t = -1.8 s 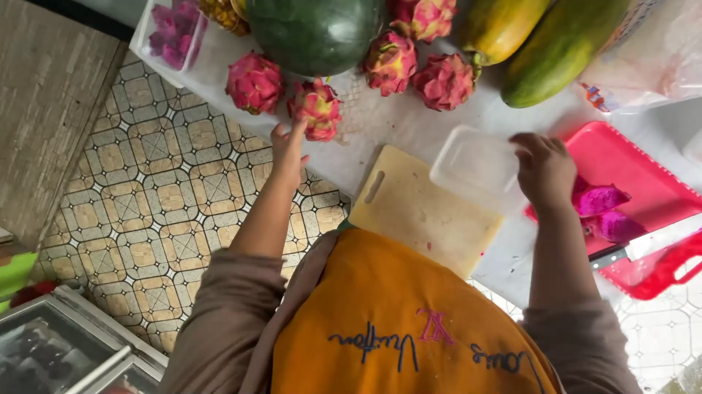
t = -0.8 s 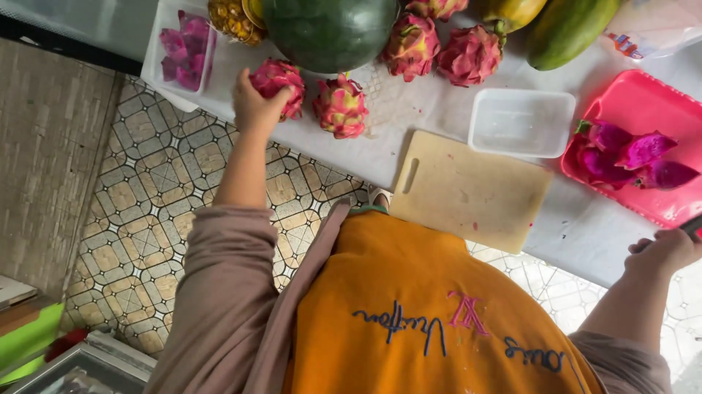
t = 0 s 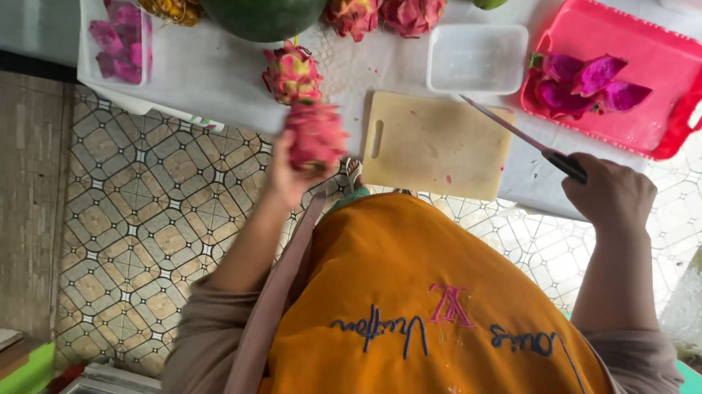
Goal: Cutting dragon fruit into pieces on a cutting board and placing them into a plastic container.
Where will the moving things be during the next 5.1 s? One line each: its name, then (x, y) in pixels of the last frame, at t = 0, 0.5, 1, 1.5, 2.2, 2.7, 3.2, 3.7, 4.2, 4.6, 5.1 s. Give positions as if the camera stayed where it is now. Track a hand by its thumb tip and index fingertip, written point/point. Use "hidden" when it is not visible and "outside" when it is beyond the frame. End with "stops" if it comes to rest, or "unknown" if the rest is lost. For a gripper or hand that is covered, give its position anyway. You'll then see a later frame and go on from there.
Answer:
black-handled kitchen knife: (526, 139) (499, 173) (498, 188) (468, 145) (474, 164) (460, 158) (461, 150) (459, 159) (457, 159) (421, 137) (433, 142)
pink dragon fruit: (315, 137) (438, 147) (450, 151) (448, 150) (445, 145) (431, 158) (415, 156) (426, 144) (423, 142) (414, 151) (396, 160)
left hand: (291, 130)/(327, 113) (456, 145)/(414, 140) (459, 155)/(415, 140) (453, 152)/(414, 140) (447, 150)/(414, 140) (434, 157)/(403, 146) (386, 153)/(392, 145) (389, 143)/(390, 134) (392, 141)/(393, 129) (394, 146)/(393, 133) (370, 129)/(378, 131)
right hand: (582, 183)/(568, 169) (501, 232)/(510, 220) (505, 239)/(516, 236) (474, 199)/(488, 198) (473, 213)/(483, 207) (458, 210)/(469, 208) (458, 199)/(468, 197) (473, 209)/(482, 205) (475, 209)/(484, 204) (436, 185)/(447, 181) (448, 199)/(458, 189)

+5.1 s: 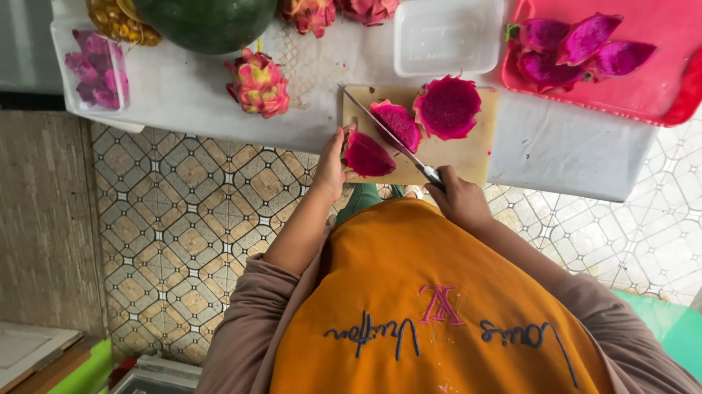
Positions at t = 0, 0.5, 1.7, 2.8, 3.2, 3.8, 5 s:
black-handled kitchen knife: (393, 137) (535, 126) (522, 160) (514, 147) (495, 137) (576, 136) (626, 69)
pink dragon fruit: (367, 155) (360, 149) (359, 148) stops
dragon fruit section: (448, 107) (448, 107) (479, 125) (479, 127) (473, 126) (460, 143) (452, 141)
left hand: (338, 126)/(351, 124) (345, 107)/(348, 117) (457, 92)/(437, 94) (451, 105)/(451, 115) (445, 112)/(444, 111) (439, 135)/(431, 136) (343, 118)/(341, 122)
right hand: (429, 188)/(440, 177) (532, 188)/(544, 189) (504, 210)/(516, 209) (511, 188)/(523, 189) (491, 179)/(503, 178) (530, 179)/(546, 181) (389, 180)/(391, 160)

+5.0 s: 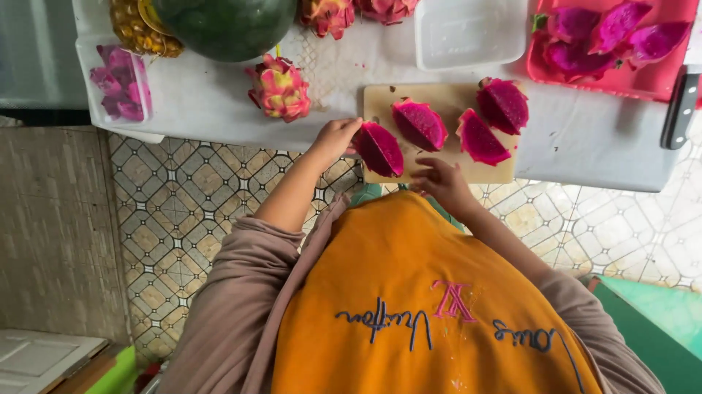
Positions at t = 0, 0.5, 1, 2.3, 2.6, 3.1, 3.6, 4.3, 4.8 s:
black-handled kitchen knife: (690, 68) (690, 68) (690, 68) (690, 68) (690, 68) (690, 68) (690, 68) (690, 68) outside
pink dragon fruit: (378, 149) (389, 135) (418, 105) (428, 111) (429, 112) (432, 112) (433, 108) (453, 107) (435, 72)
left hand: (368, 119)/(365, 124) (359, 104)/(372, 118) (361, 76)/(380, 63) (347, 100)/(380, 79) (355, 105)/(381, 79) (358, 110)/(383, 81) (360, 110)/(388, 80) (400, 48)/(479, 69) (394, 52)/(445, 47)
right hand: (416, 180)/(417, 159) (420, 149)/(425, 140) (455, 116)/(456, 102) (486, 129)/(491, 78) (483, 124)/(484, 87) (483, 115)/(487, 93) (477, 120)/(481, 95) (518, 109)/(517, 78) (675, 119)/(700, 81)

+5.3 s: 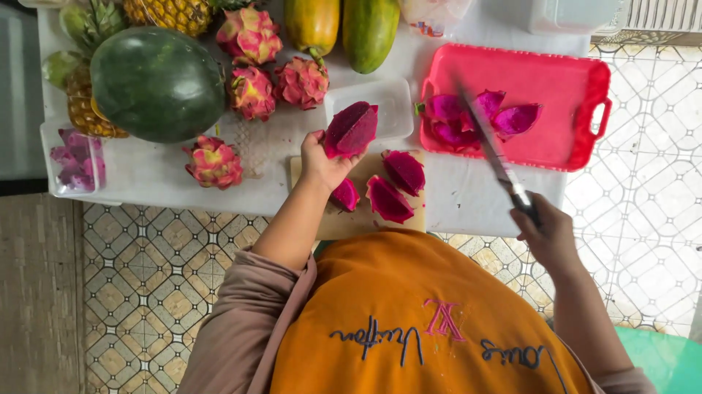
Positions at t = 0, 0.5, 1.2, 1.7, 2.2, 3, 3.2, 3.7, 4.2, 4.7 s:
black-handled kitchen knife: (494, 151) (427, 160) (415, 165) (416, 169) (406, 169) (422, 184) (420, 182) (401, 172) (410, 171) (424, 171)
pink dragon fruit: (351, 130) (352, 126) (350, 132) (349, 128) (353, 129) (345, 122) (345, 121) (346, 121) (346, 121) (348, 116)
dragon fruit flesh chunk: hidden hidden (368, 115) (387, 106) stops
left hand: (326, 132)/(344, 125) (324, 124)/(338, 124) (321, 123)/(339, 123) (314, 120)/(335, 120) (320, 120)/(341, 121) (306, 118)/(333, 114) (306, 118)/(335, 113) (309, 118)/(336, 113) (325, 97)/(337, 111) (327, 88)/(336, 104)
right hand: (514, 213)/(518, 206) (472, 210)/(473, 193) (459, 207)/(465, 200) (467, 217)/(467, 204) (452, 212)/(455, 203) (480, 223)/(476, 204) (478, 222)/(475, 200) (445, 215)/(450, 195) (453, 202)/(456, 190) (469, 205)/(467, 196)

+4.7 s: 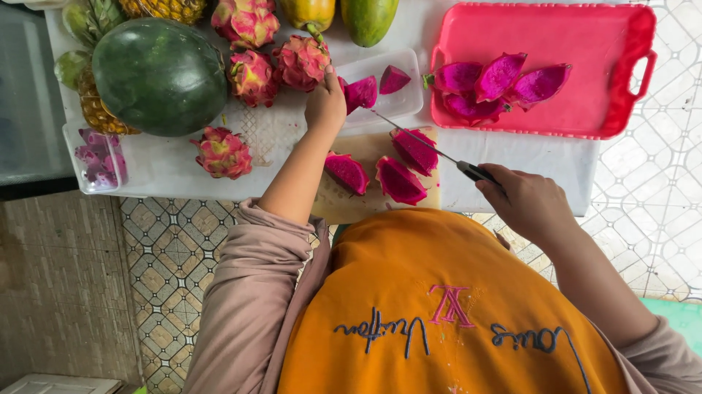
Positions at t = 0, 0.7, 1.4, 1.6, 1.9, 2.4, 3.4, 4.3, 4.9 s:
black-handled kitchen knife: (434, 149) (426, 152) (424, 144) (423, 145) (416, 141) (419, 141) (419, 144) (448, 127) (578, 165)
pink dragon fruit: (353, 95) (338, 91) (340, 94) (344, 100) (345, 106) (348, 101) (346, 105) (345, 112) (472, 40)
left hand: (328, 67)/(340, 84) (297, 74)/(321, 76) (298, 79)/(316, 80) (300, 84)/(328, 90) (306, 80)/(336, 95) (334, 63)/(339, 85) (329, 83)/(334, 95) (332, 86)/(327, 95) (444, 4)/(453, 50)
right hand: (484, 183)/(482, 173) (482, 188)/(482, 163) (478, 178)/(480, 158) (472, 179)/(475, 160) (469, 171)/(470, 152) (470, 168)/(472, 145) (470, 166)/(469, 147) (500, 152)/(497, 133) (621, 221)/(612, 208)

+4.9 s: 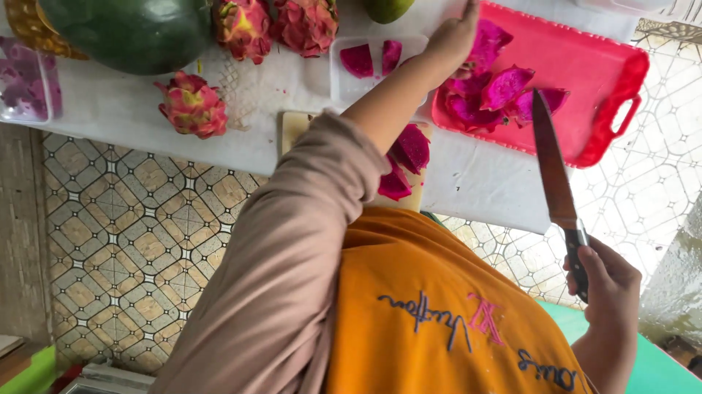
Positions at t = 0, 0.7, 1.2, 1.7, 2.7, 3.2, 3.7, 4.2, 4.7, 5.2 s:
black-handled kitchen knife: (560, 192) (529, 147) (575, 108) (547, 127) stops
dragon fruit wedge: (330, 155) (331, 154) (329, 158) (335, 152) (292, 165) (299, 168) (297, 167) (302, 168) (303, 161) (322, 148)
left hand: outside/(471, 50) (305, 121)/(312, 122) (305, 140)/(316, 130) (307, 137)/(319, 128) (254, 147)/(265, 137) (245, 149)/(257, 140) (239, 148)/(256, 136) (264, 144)/(270, 136) (252, 140)/(260, 131) (267, 130)/(278, 122)
right hand: (584, 249)/(577, 235) (502, 205)/(505, 208) (529, 159)/(547, 148) (375, 205)/(371, 191) (341, 166)/(340, 152) (360, 171)/(362, 161) (365, 176)/(369, 164) (353, 166)/(360, 160) (360, 168)/(370, 159) (373, 163)/(380, 154)

